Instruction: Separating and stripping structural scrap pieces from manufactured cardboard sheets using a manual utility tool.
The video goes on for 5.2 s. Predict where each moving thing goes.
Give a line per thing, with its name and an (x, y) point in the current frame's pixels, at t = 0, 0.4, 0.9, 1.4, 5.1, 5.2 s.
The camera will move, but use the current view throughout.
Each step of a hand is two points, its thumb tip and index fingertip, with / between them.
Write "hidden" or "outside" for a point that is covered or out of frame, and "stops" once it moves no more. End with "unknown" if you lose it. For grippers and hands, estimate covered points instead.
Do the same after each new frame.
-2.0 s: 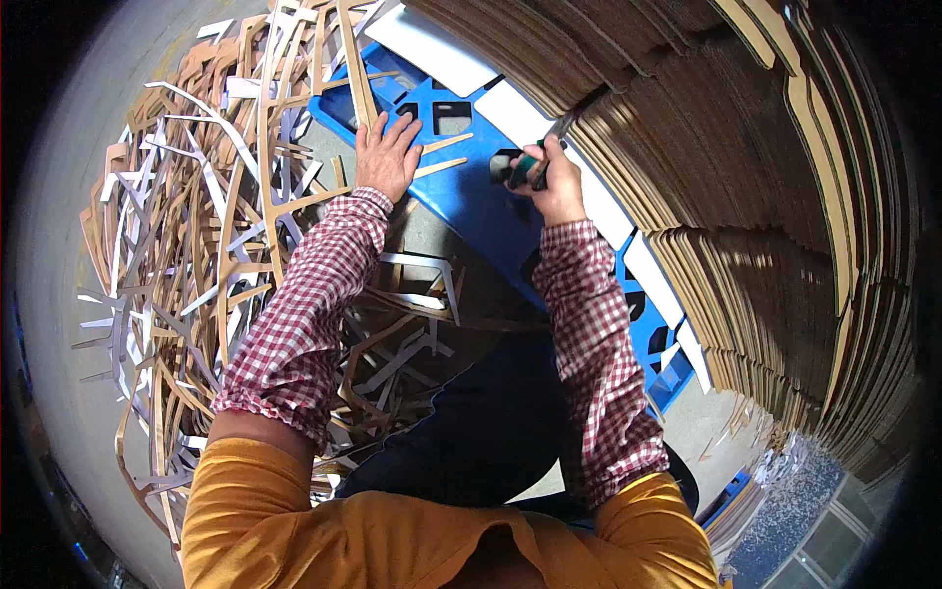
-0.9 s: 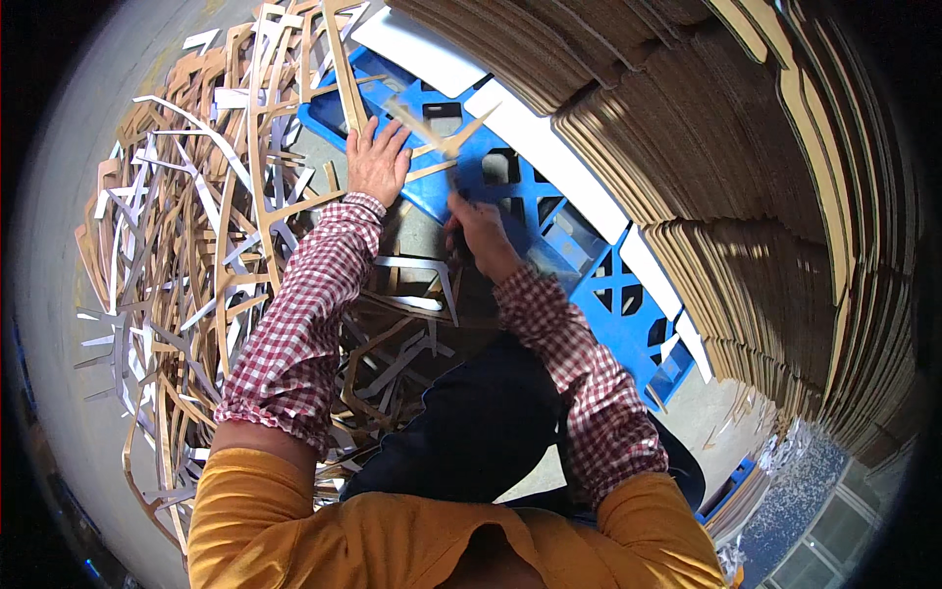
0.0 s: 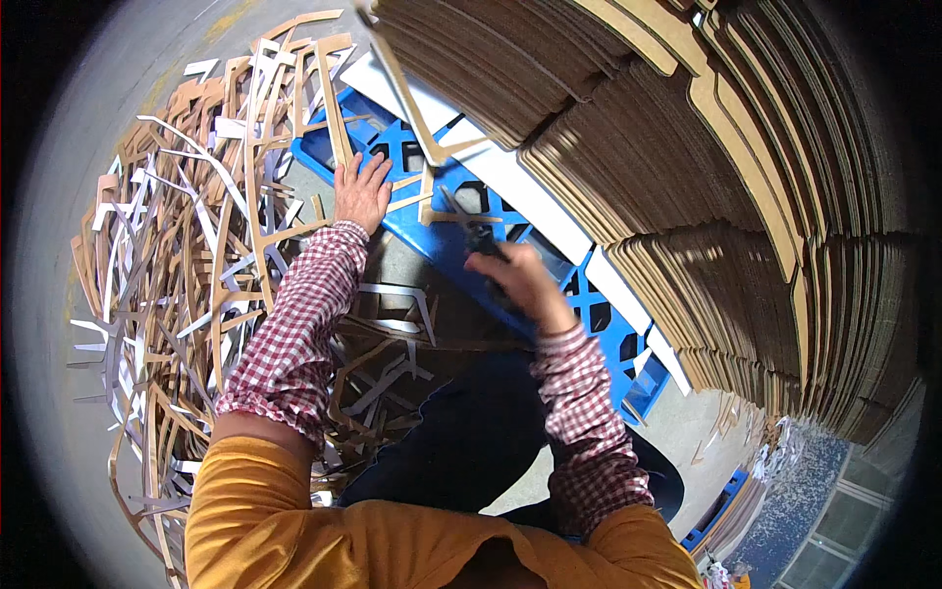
green-handled pliers: (474, 233) (582, 155) (612, 139) (554, 193) (742, 503) (752, 511)
bunch of cardboard scrap strips: hidden hidden hidden hidden (837, 534) (831, 556)
right hand: (476, 264)/(479, 265) (576, 150)/(560, 166) (628, 131)/(606, 142) (557, 208)/(543, 214) (734, 519)/(724, 504) (743, 529)/(734, 515)

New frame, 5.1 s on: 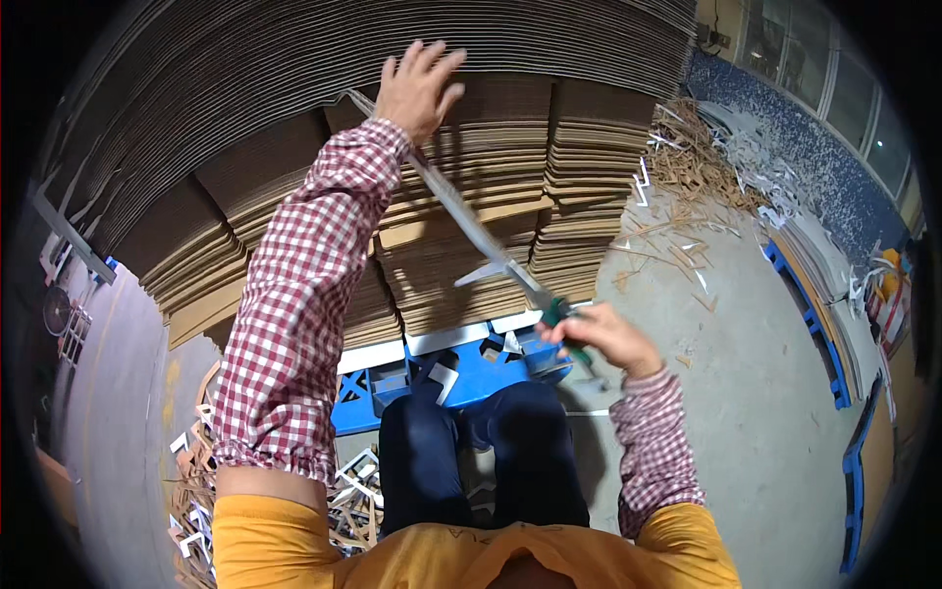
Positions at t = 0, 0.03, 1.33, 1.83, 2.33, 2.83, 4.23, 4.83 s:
green-handled pliers: (556, 312) (565, 303) (511, 243) (583, 110) (602, 120) (561, 272) (591, 82) (608, 93)
bunch of cardboard scrap strips: (468, 221) (481, 222) (456, 199) (496, 194) (496, 194) (498, 199) (485, 207) (485, 207)
left hand: (456, 91)/(458, 54) (454, 105)/(459, 69) (426, 121)/(429, 87) (436, 112)/(438, 78) (430, 116)/(423, 96) (519, 98)/(531, 62) (463, 116)/(465, 86) (454, 71)/(450, 44)
right hand: (564, 325)/(553, 332) (583, 315)/(569, 323) (530, 237)/(529, 249) (581, 117)/(577, 136) (599, 122)/(593, 144) (568, 291)/(559, 303) (583, 84)/(580, 103) (597, 84)/(596, 111)

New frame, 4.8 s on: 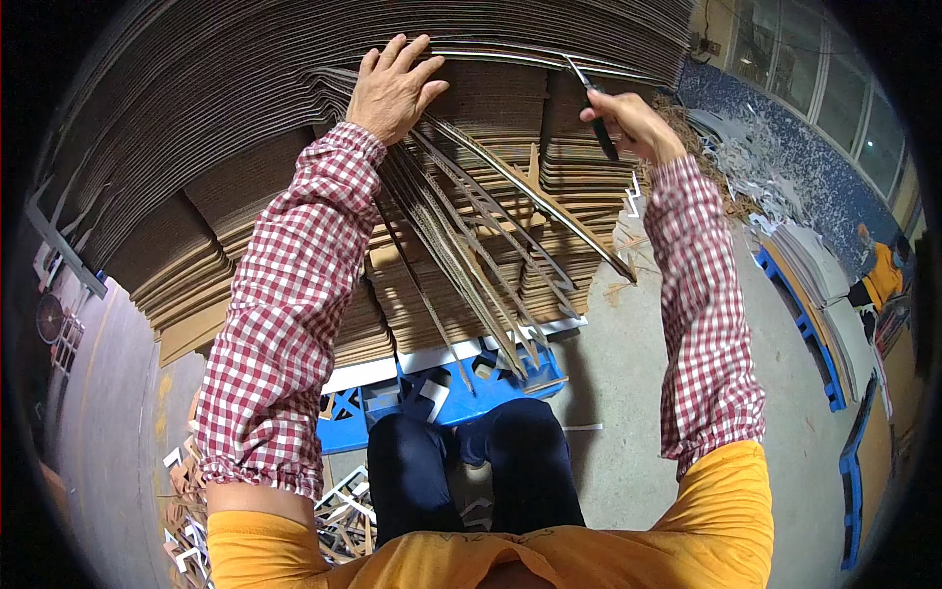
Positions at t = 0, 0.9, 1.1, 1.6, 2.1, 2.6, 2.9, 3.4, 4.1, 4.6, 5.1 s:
green-handled pliers: (596, 103) (577, 91) (557, 201) (581, 87) (593, 85) (551, 240) (596, 84) (598, 181) (590, 196) (576, 87) (598, 157)
bunch of cardboard scrap strips: (471, 236) (471, 236) (471, 236) (471, 236) (471, 236) (454, 231) (466, 232) (476, 233) (469, 225) (474, 226) (476, 216)
left hand: (438, 83)/(434, 55) (460, 114)/(479, 71) (449, 112)/(451, 81) (458, 107)/(465, 70) (449, 109)/(455, 82) (460, 113)/(466, 65) (459, 108)/(457, 70) (450, 99)/(446, 84) (449, 104)/(441, 96) (451, 105)/(456, 63) (438, 94)/(436, 82)
right hand: (586, 95)/(583, 122) (573, 92)/(569, 113) (559, 199)/(553, 214) (574, 86)/(573, 108) (589, 83)/(585, 108) (563, 236)/(560, 248) (592, 83)/(588, 106) (610, 191)/(598, 208) (607, 193)/(592, 207) (569, 85)/(566, 105) (610, 157)/(599, 180)

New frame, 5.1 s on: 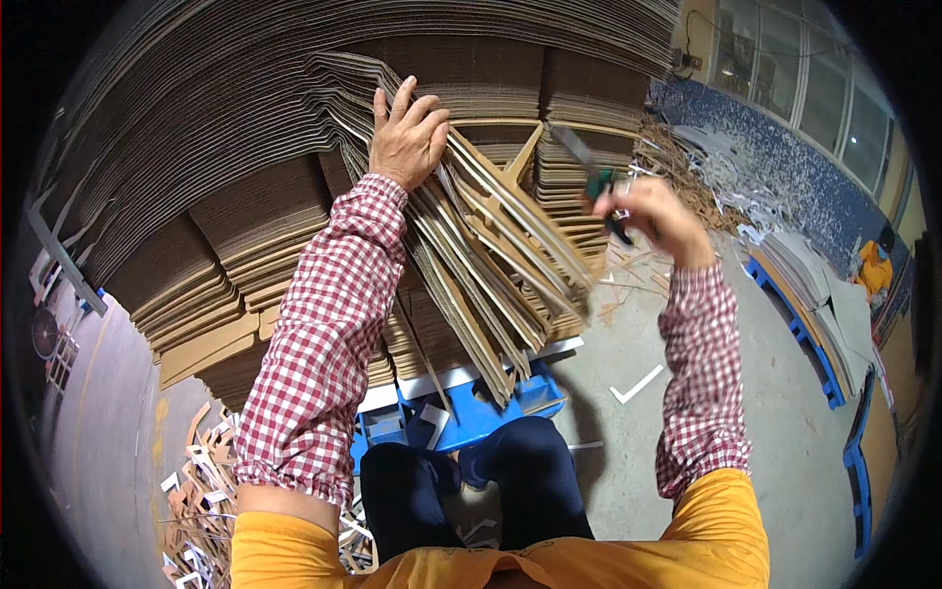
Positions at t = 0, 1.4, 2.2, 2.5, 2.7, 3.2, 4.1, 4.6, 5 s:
green-handled pliers: (598, 184) (573, 217) (588, 229) (598, 70) (583, 70) (536, 218) (570, 496) (557, 418) (524, 451)
bunch of cardboard scrap strips: (483, 243) (489, 231) (489, 231) (489, 231) (489, 231) (489, 231) (506, 274) (520, 294) (530, 209)
left hand: (447, 126)/(444, 114) (458, 130)/(452, 98) (461, 136)/(461, 97) (460, 132)/(456, 102) (456, 132)/(455, 102) (482, 111)/(483, 70) (457, 108)/(435, 111) (450, 107)/(438, 111) unknown
right hand: (609, 183)/(599, 206) (591, 213)/(576, 223) (601, 227)/(597, 238) (597, 59)/(591, 84) (581, 53)/(578, 75) (538, 213)/(531, 231) (580, 509)/(565, 518) (545, 442)/(530, 445) (535, 458)/(529, 462)

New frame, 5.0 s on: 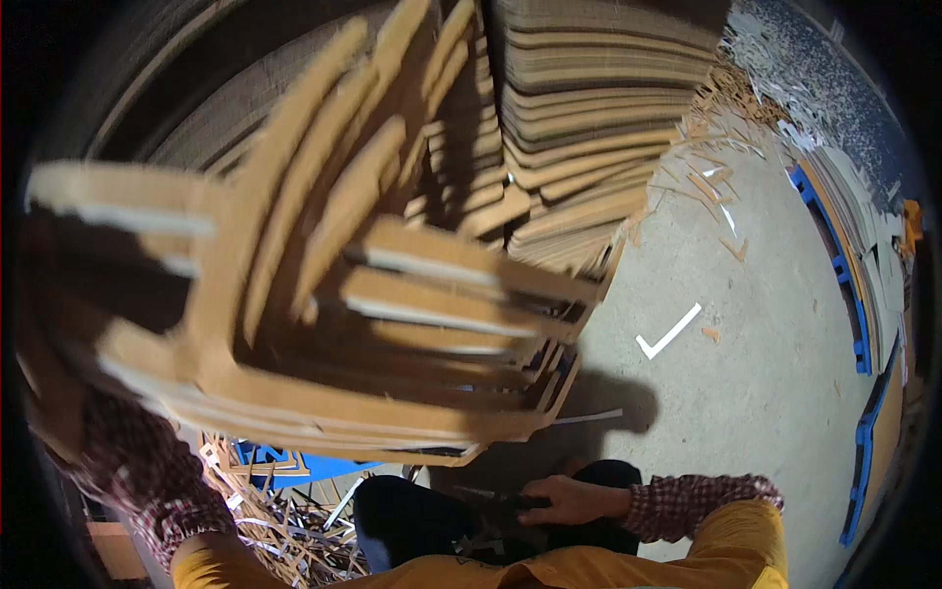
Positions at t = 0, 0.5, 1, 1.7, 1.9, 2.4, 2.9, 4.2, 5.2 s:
green-handled pliers: (508, 501) (595, 460) hidden hidden hidden hidden hidden hidden hidden
right hand: (519, 519)/(515, 509) (632, 549)/(611, 525) unknown

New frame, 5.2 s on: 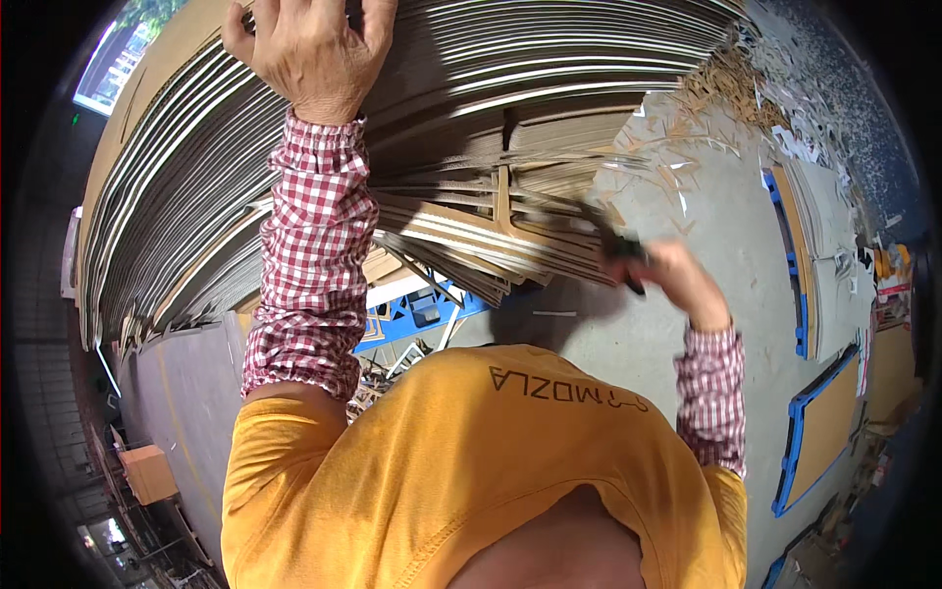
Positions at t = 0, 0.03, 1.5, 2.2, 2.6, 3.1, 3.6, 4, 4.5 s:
green-handled pliers: (618, 246) (609, 212) (564, 130) (553, 124) (581, 280) (550, 297) (546, 152) (553, 301) (533, 213)
right hand: (610, 265)/(597, 265) (615, 236)/(603, 243) (555, 159)/(557, 174) (551, 151)/(550, 170) (578, 294)/(570, 285) (563, 311)/(557, 307) (538, 171)/(548, 191) (563, 328)/(556, 318) (523, 242)/(529, 233)

